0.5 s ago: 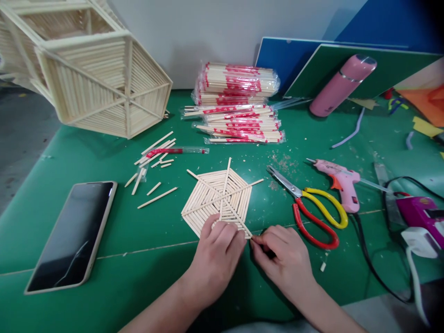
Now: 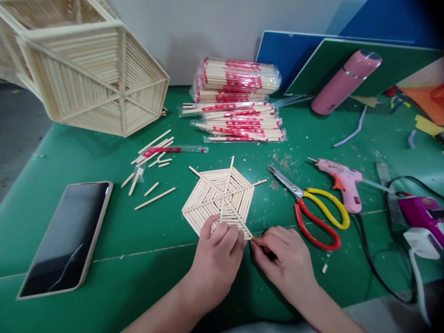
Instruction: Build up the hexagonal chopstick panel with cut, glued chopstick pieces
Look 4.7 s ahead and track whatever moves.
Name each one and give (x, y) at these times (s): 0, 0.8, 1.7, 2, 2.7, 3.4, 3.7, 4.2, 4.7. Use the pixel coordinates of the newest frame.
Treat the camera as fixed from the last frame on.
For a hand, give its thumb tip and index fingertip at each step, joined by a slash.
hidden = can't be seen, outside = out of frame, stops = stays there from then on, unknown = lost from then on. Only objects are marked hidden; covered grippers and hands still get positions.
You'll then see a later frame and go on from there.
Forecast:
left hand: (243, 241)/(245, 239) (202, 255)/(208, 252) (225, 244)/(223, 249) (216, 248)/(220, 239) (219, 253)/(224, 242) (216, 253)/(223, 244) (217, 254)/(222, 246) (217, 252)/(223, 245) (217, 252)/(222, 241)
right hand: (255, 242)/(259, 252) (257, 245)/(256, 251) (266, 244)/(258, 240) (258, 247)/(253, 239) (257, 244)/(251, 241) (248, 241)/(244, 244) (247, 239)/(244, 243) unknown

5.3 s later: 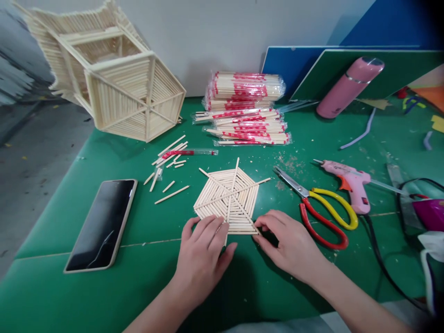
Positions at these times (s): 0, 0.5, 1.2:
left hand: (233, 241)/(233, 227) (246, 231)/(244, 218) (248, 230)/(243, 218)

